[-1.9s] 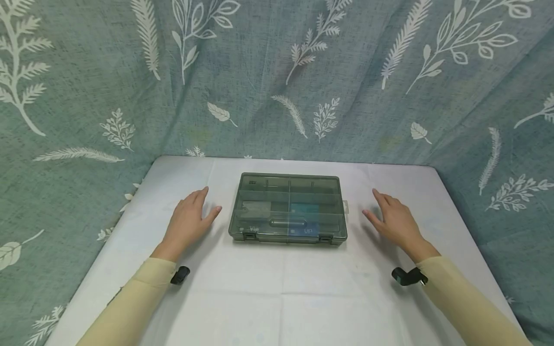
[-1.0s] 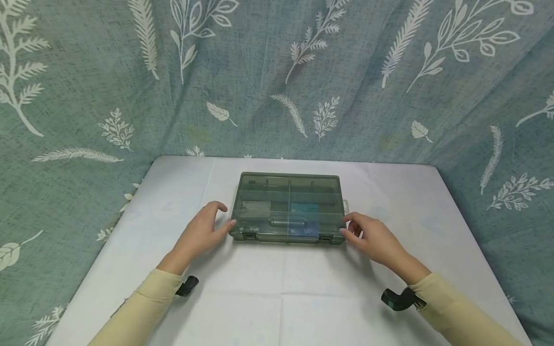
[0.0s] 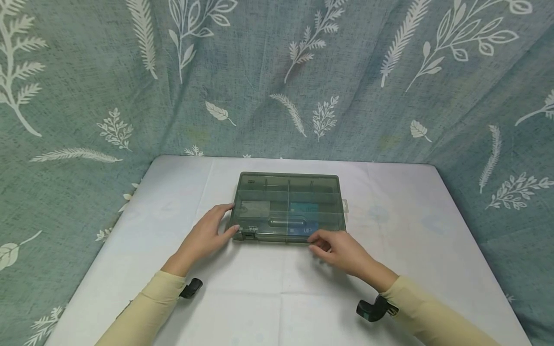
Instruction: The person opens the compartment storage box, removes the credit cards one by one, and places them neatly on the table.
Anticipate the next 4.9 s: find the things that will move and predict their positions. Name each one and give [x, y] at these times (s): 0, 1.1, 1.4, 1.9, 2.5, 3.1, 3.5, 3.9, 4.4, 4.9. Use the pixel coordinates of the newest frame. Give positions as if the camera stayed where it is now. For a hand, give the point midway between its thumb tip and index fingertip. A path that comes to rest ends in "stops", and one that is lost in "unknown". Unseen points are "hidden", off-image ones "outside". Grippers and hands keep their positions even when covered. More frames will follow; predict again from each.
right hand: [298, 246] [269, 249] [260, 248] [249, 247] [237, 244] [237, 239] [237, 239] [236, 240] stops

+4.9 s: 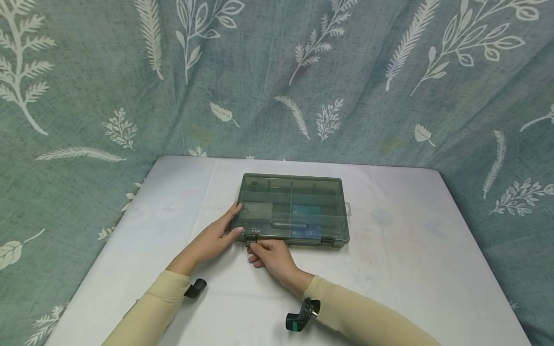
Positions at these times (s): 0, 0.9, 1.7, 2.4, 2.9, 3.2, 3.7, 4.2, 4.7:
right hand: [239, 246] [257, 246] [279, 248] [298, 248] [312, 244] [314, 243] [313, 243] [313, 248] [314, 249]

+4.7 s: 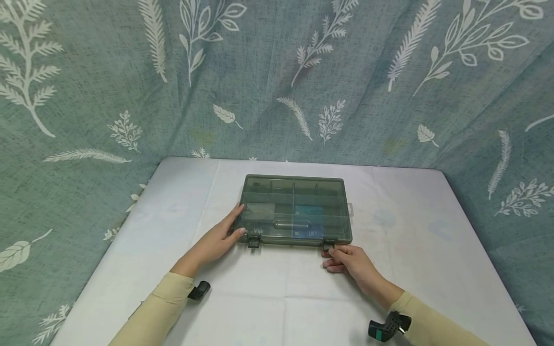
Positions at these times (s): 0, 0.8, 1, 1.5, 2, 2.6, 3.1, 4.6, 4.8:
translucent green compartment storage box: [294, 211] [295, 212] [295, 212] [295, 212] [294, 211] [293, 212] [292, 214] [289, 230] [288, 233]
left hand: [235, 217] [234, 217] [234, 217] [234, 218] [234, 222] [232, 222] [231, 222] [217, 212] [216, 210]
right hand: [316, 250] [338, 245] [343, 240] [343, 226] [334, 228] [333, 229] [333, 230] [342, 220] [343, 218]

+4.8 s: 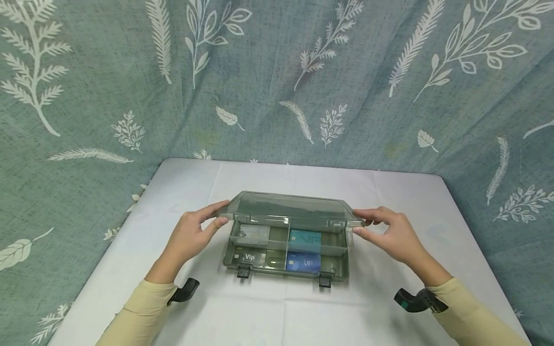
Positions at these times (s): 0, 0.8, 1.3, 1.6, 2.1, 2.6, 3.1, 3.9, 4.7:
translucent green compartment storage box: [289, 235] [290, 235] [290, 233] [289, 231] [289, 228] [290, 225] [289, 222] stops
left hand: [218, 210] [215, 198] [217, 186] [216, 179] [218, 170] [224, 158] [226, 151] [229, 162] [230, 173]
right hand: [344, 221] [350, 206] [351, 195] [350, 190] [350, 179] [348, 167] [345, 163] [341, 173] [334, 185]

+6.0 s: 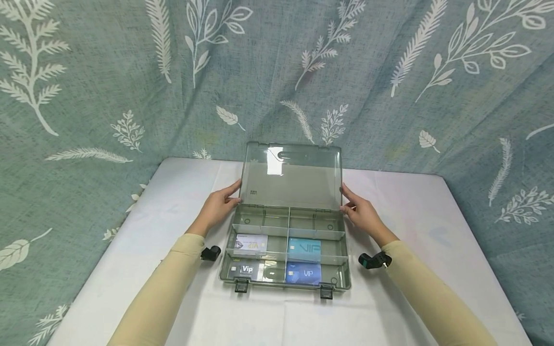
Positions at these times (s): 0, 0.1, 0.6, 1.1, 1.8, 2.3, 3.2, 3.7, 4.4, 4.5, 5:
left hand: [231, 188] [231, 188] [231, 190] [231, 192] [231, 193] [230, 196] [226, 206] [225, 212] [227, 223] [227, 224] [228, 231]
right hand: [331, 194] [331, 195] [330, 198] [330, 200] [330, 201] [331, 204] [334, 212] [335, 217] [330, 228] [330, 229] [325, 234]

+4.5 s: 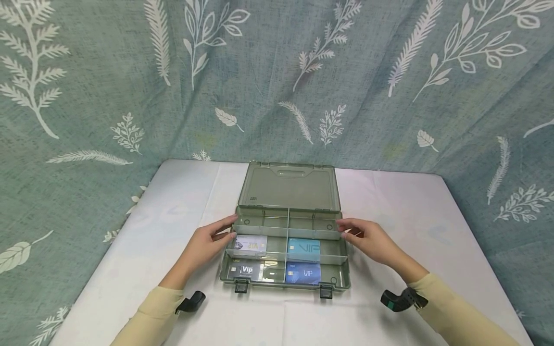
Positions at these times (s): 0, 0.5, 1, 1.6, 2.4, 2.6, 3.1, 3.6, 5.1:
right hand: [329, 229] [324, 234] [321, 234] [318, 235] [312, 238] [310, 239] [309, 239] [310, 236] [296, 232]

